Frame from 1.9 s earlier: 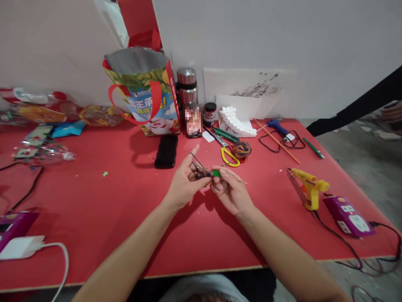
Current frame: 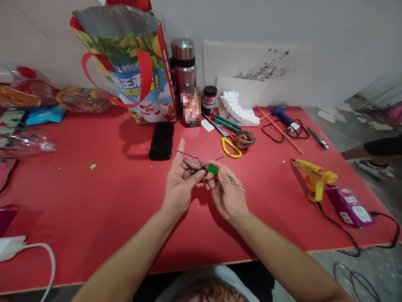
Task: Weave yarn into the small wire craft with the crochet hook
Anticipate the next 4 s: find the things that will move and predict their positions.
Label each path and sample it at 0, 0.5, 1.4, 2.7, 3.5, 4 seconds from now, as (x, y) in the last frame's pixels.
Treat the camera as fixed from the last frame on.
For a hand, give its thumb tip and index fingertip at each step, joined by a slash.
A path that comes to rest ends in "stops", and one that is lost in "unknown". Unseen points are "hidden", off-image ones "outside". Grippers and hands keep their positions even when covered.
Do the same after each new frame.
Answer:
green-handled crochet hook: (216, 171) (217, 173) (220, 176) (230, 188) (225, 171) (220, 172)
small multicolored yarn and wire craft: (199, 174) (195, 177) (189, 176) (188, 193) (199, 175) (198, 180)
left hand: (207, 171)/(181, 139) (203, 175)/(190, 140) (196, 174)/(189, 139) (191, 200)/(221, 179) (206, 176)/(198, 146) (206, 175)/(196, 145)
right hand: (220, 169)/(211, 163) (219, 169)/(210, 165) (222, 173)/(211, 168) (227, 186)/(216, 189) (226, 165)/(217, 165) (223, 166)/(213, 166)

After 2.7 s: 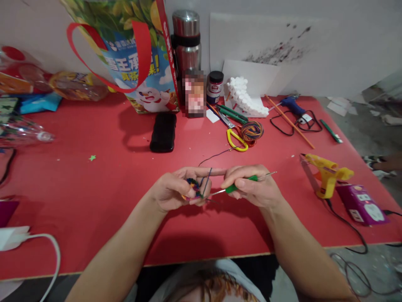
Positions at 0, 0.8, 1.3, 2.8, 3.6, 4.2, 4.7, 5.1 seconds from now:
green-handled crochet hook: (239, 185) (233, 166) (227, 167) (222, 169) (227, 176) (234, 178) (235, 181) (240, 184)
small multicolored yarn and wire craft: (193, 189) (204, 170) (203, 175) (204, 175) (201, 179) (195, 181) (188, 182) (184, 188)
left hand: (196, 196)/(228, 174) (212, 171)/(203, 138) (212, 169)/(201, 136) (212, 168)/(191, 130) (211, 176)/(203, 136) (203, 178)/(201, 135) (197, 181)/(206, 141) (190, 190)/(220, 160)
right hand: (235, 182)/(223, 185) (234, 160)/(224, 159) (230, 160)/(220, 160) (227, 162)/(216, 161) (228, 173)/(218, 163) (230, 178)/(218, 167) (231, 181)/(221, 171) (236, 185)/(224, 179)

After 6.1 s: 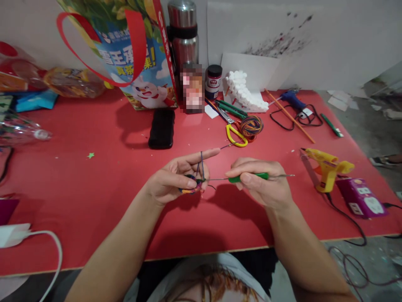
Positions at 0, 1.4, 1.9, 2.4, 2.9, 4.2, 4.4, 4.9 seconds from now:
green-handled crochet hook: (244, 178) (232, 169) (224, 174) (227, 174) (230, 175) (233, 176) (229, 171) (231, 164)
small multicolored yarn and wire craft: (190, 182) (194, 171) (194, 171) (194, 171) (186, 174) (186, 184) (196, 178) (206, 171)
left hand: (199, 186)/(219, 153) (209, 169)/(199, 132) (209, 165)/(194, 129) (209, 167)/(202, 133) (197, 168)/(198, 132) (198, 183)/(219, 154) (210, 172)/(210, 142) (219, 180)/(212, 139)
right hand: (239, 178)/(229, 174) (232, 164)/(220, 160) (224, 173)/(213, 161) (227, 174)/(213, 162) (229, 175)/(214, 165) (234, 171)/(219, 172) (231, 165)/(217, 164) (234, 158)/(221, 158)

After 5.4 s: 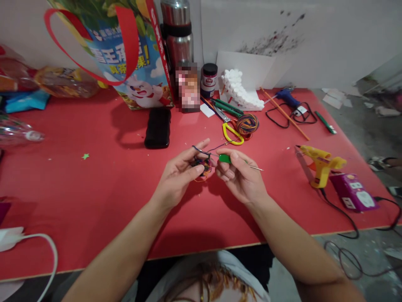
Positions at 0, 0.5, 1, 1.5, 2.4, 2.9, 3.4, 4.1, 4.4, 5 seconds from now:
green-handled crochet hook: (227, 159) (226, 159) (227, 156) (226, 157) (227, 155) (225, 158) (225, 158) (223, 160) (220, 163) (225, 166)
small multicolored yarn and wire craft: (202, 168) (200, 167) (204, 164) (205, 168) (209, 167) (204, 172) (203, 168) (199, 172) (202, 172) (191, 178)
left hand: (207, 166)/(207, 141) (214, 171)/(207, 140) (215, 173)/(208, 142) (216, 177)/(210, 142) (205, 159)/(207, 145) (208, 162)/(204, 144) (203, 153)/(205, 149) (209, 161)/(201, 137) (211, 160)/(199, 135) (204, 166)/(204, 139)
right hand: (231, 152)/(218, 152) (228, 153)/(217, 151) (230, 151)/(219, 149) (228, 151)/(218, 150) (228, 150)/(220, 149) (227, 153)/(217, 151) (226, 152)/(217, 151) (224, 155)/(213, 153) (222, 160)/(213, 153) (225, 162)/(213, 158)

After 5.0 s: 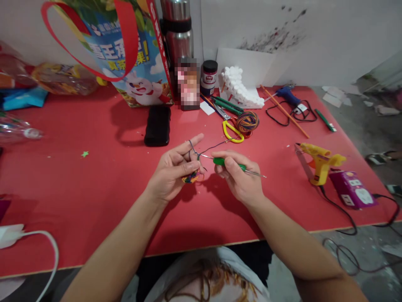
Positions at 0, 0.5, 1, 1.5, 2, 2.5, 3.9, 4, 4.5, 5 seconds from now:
green-handled crochet hook: (225, 163) (231, 167) (237, 169) (226, 167) (227, 167) (230, 159) (234, 158) stops
small multicolored yarn and wire craft: (191, 174) (178, 177) (182, 186) (204, 176) (206, 178) (207, 169) (212, 161) stops
left hand: (204, 163)/(204, 136) (194, 168)/(214, 148) (200, 183)/(223, 166) (220, 171)/(216, 145) (222, 178)/(220, 149) (218, 180)/(218, 148) (207, 156)/(205, 157) (205, 154)/(206, 157) (205, 153)/(207, 158) (207, 158)/(211, 161)
right hand: (225, 158)/(213, 154) (228, 163)/(217, 161) (234, 161)/(222, 167) (213, 168)/(212, 158) (217, 162)/(213, 159) (222, 154)/(217, 153) (218, 158)/(222, 151) stops

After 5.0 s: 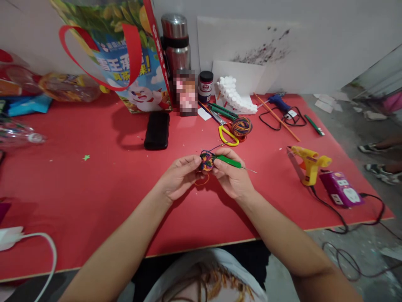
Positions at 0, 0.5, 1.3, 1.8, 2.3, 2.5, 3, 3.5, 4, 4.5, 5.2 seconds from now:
small multicolored yarn and wire craft: (206, 162) (205, 160) (202, 162) (210, 154) (206, 162) (205, 163) (204, 162) (204, 162) (204, 163) (203, 161) (203, 166)
left hand: (203, 159)/(207, 163) (210, 172)/(204, 162) (201, 155)/(199, 159) (194, 146)/(198, 151) (202, 158)/(204, 158) (205, 164)/(205, 164) (203, 160)/(202, 157) (205, 159)/(200, 161) (205, 163)/(206, 158) (204, 161)/(204, 157) (204, 165)/(208, 161)
right hand: (214, 162)/(217, 154) (213, 160)/(217, 154) (208, 163)/(213, 158) (218, 154)/(222, 151) (211, 164)/(217, 158) (210, 165)/(215, 159) (215, 161)/(212, 159) (212, 161)/(211, 156) (218, 154)/(214, 154) (217, 155)/(213, 155) (220, 155)/(216, 159)

